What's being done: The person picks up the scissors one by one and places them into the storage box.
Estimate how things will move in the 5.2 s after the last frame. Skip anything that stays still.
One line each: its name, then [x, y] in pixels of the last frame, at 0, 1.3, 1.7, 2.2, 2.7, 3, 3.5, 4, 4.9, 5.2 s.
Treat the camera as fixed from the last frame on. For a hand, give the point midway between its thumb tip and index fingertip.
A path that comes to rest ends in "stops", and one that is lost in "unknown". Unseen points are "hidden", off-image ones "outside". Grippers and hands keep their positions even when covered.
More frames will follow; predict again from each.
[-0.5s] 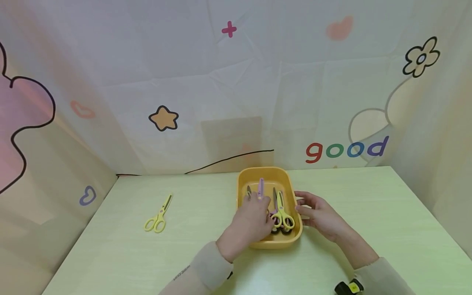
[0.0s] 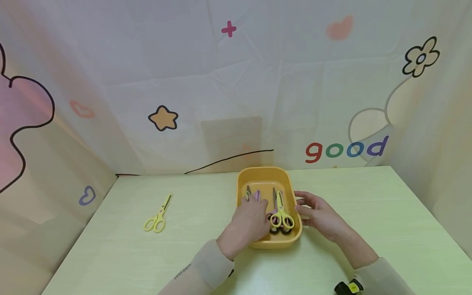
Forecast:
left hand: [265, 207] [259, 199] [246, 196] [224, 201] [208, 205] [194, 206] [183, 213] [177, 218] stops

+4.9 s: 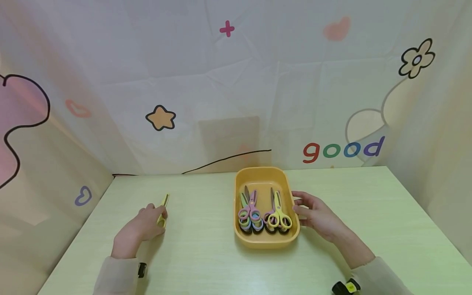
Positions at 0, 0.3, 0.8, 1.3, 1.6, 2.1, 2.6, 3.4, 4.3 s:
yellow craft scissors: [160, 215] [160, 213] [161, 213] [164, 212] [172, 210] [189, 205] [204, 197] [234, 186] [253, 196]
left hand: [173, 219] [172, 218] [174, 217] [178, 214] [186, 213] [201, 210] [216, 204] [246, 196] [263, 202]

